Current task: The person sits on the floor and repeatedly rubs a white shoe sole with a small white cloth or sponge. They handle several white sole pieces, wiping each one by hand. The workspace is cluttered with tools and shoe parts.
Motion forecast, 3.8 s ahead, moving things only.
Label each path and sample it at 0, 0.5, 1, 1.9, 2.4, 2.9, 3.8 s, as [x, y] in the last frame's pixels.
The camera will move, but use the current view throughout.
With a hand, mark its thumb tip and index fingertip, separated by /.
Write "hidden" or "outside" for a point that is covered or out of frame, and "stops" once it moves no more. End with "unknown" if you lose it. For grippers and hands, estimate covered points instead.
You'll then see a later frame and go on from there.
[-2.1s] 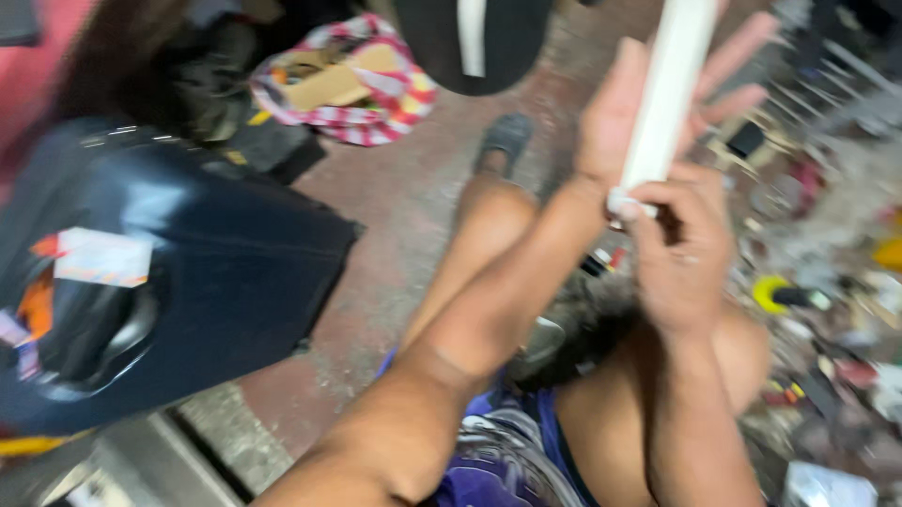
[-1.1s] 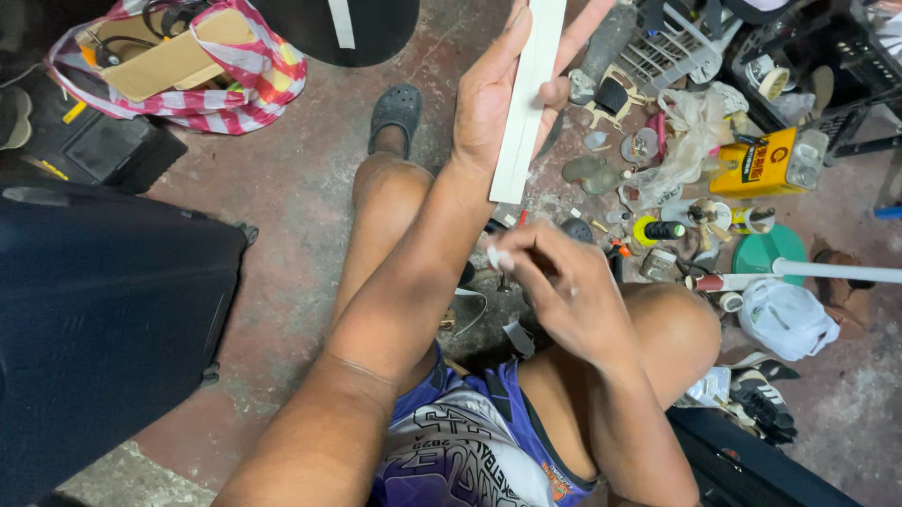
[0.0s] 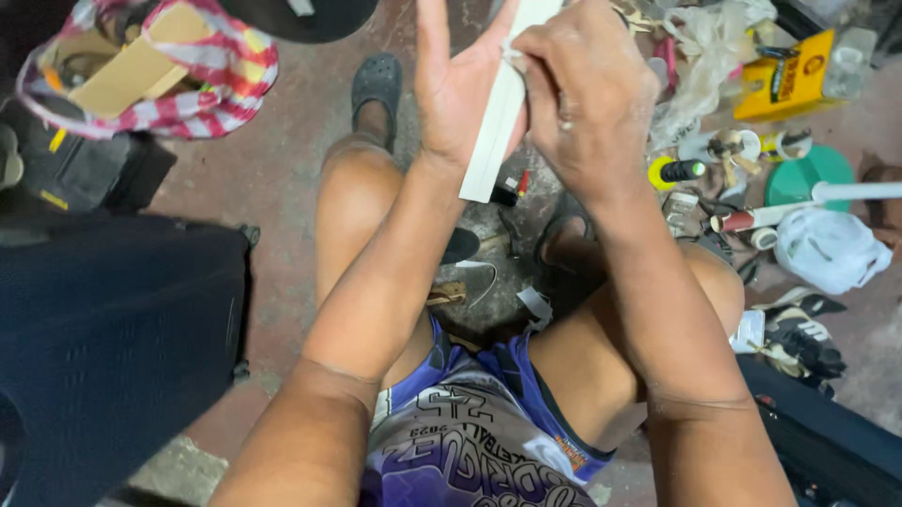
white rubber sole strip: [507, 85] [500, 69] [505, 87] [511, 77] [513, 66] [519, 59] [532, 44]
small white cloth wad: [513, 54] [480, 127] [513, 77] [536, 105] [499, 92] [496, 120] [491, 104]
left hand: outside [388, 5]/outside [397, 8]/outside outside [403, 7]/outside unknown
right hand: [520, 90]/[522, 78] [496, 119]/[491, 104] [514, 98]/[515, 87] [544, 101]/[546, 94] [506, 113]/[510, 108] [500, 120]/[503, 113] [508, 113]/[508, 104]

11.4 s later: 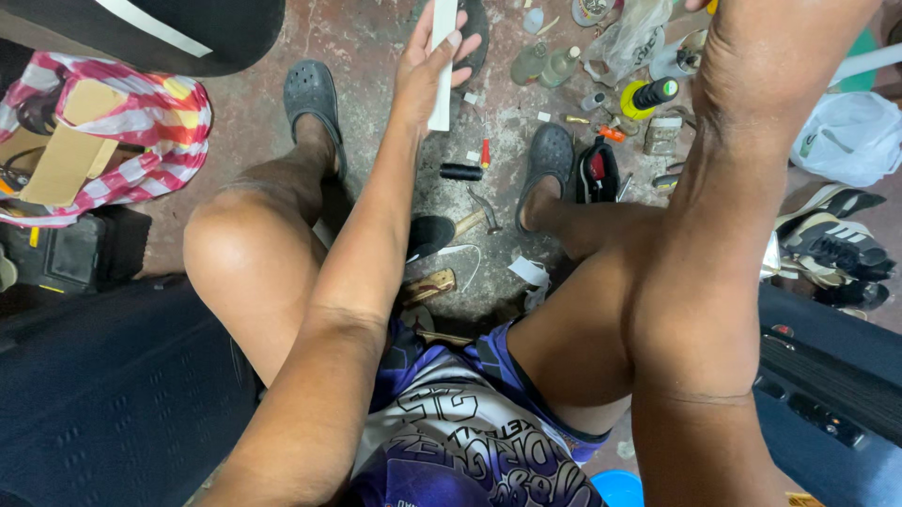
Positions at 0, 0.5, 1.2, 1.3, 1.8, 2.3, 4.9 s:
small white cloth wad: hidden hidden [609, 116] [599, 119] [580, 129] [555, 94] [563, 118]
small translucent bottle: [530, 63] [530, 63] [530, 63] [530, 63] [528, 87] [526, 108] hidden
left hand: [454, 40]/[437, 2] [455, 111]/[452, 90] [502, 126]/[487, 97] [507, 118]/[492, 76] [525, 97]/[514, 89] [517, 132]/[522, 94] [501, 107]/[490, 106]
right hand: outside outside [619, 114]/[619, 114] [603, 123]/[603, 121] [586, 128]/[587, 126] [561, 98]/[562, 94] [565, 117]/[565, 118]

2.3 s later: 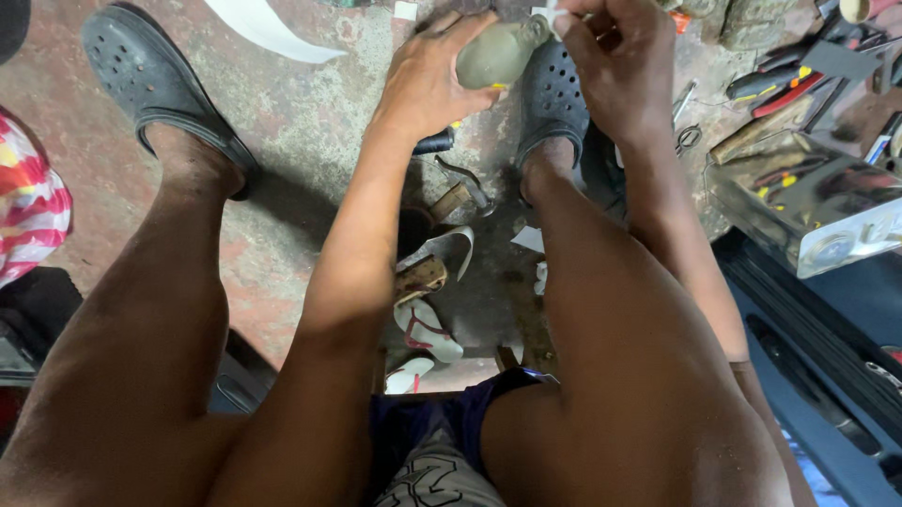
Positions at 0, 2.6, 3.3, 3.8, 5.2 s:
white rubber sole strip: [261, 25] [261, 25] [200, 139] [131, 482] outside
small white cloth wad: [552, 17] [576, 79] outside outside hidden
small translucent bottle: [499, 54] hidden [431, 68] [431, 68] hidden
left hand: [495, 97]/[488, 12] [463, 20]/[444, 18] [244, 210]/[251, 195] outside unknown
right hand: [569, 22]/[568, 14] [579, 76]/[579, 78] outside outside unknown

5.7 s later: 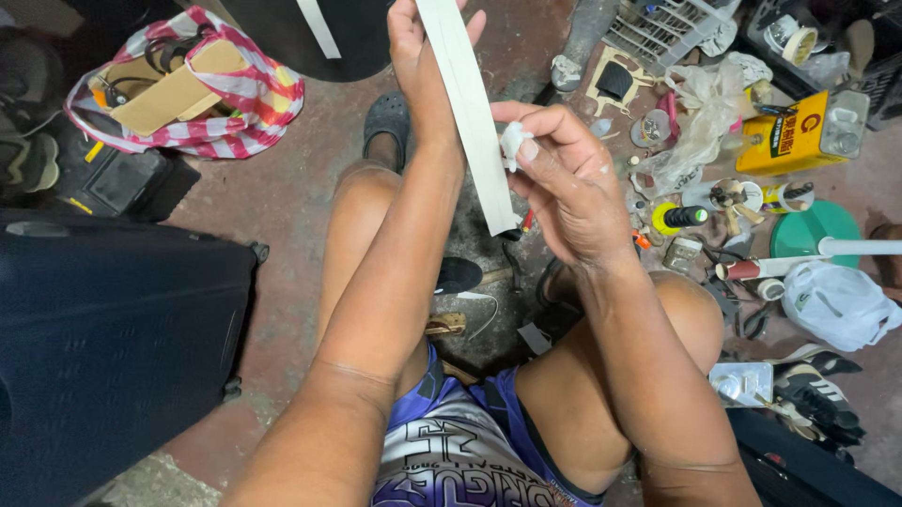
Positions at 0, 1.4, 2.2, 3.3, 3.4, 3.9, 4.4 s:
white rubber sole strip: [462, 87] hidden [548, 132] [554, 111] [550, 119] [546, 120] [561, 125]
small white cloth wad: [516, 144] [481, 207] [563, 111] [516, 148] [532, 127] [571, 107] hidden
right hand: [527, 146]/[521, 137] [484, 208]/[482, 198] [568, 119]/[572, 112] [556, 156]/[546, 146] [561, 149]/[552, 140] [579, 113]/[582, 105] [623, 46]/[638, 51]

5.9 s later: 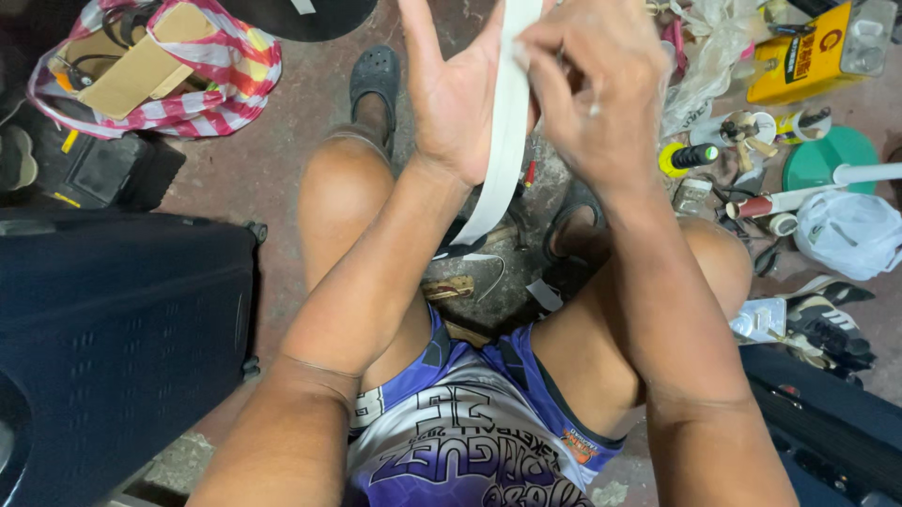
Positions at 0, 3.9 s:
white rubber sole strip: [512, 92] [470, 78]
small white cloth wad: [517, 52] [485, 146]
left hand: outside [375, 7]/outside
right hand: [526, 60]/[529, 56] [498, 137]/[501, 130]

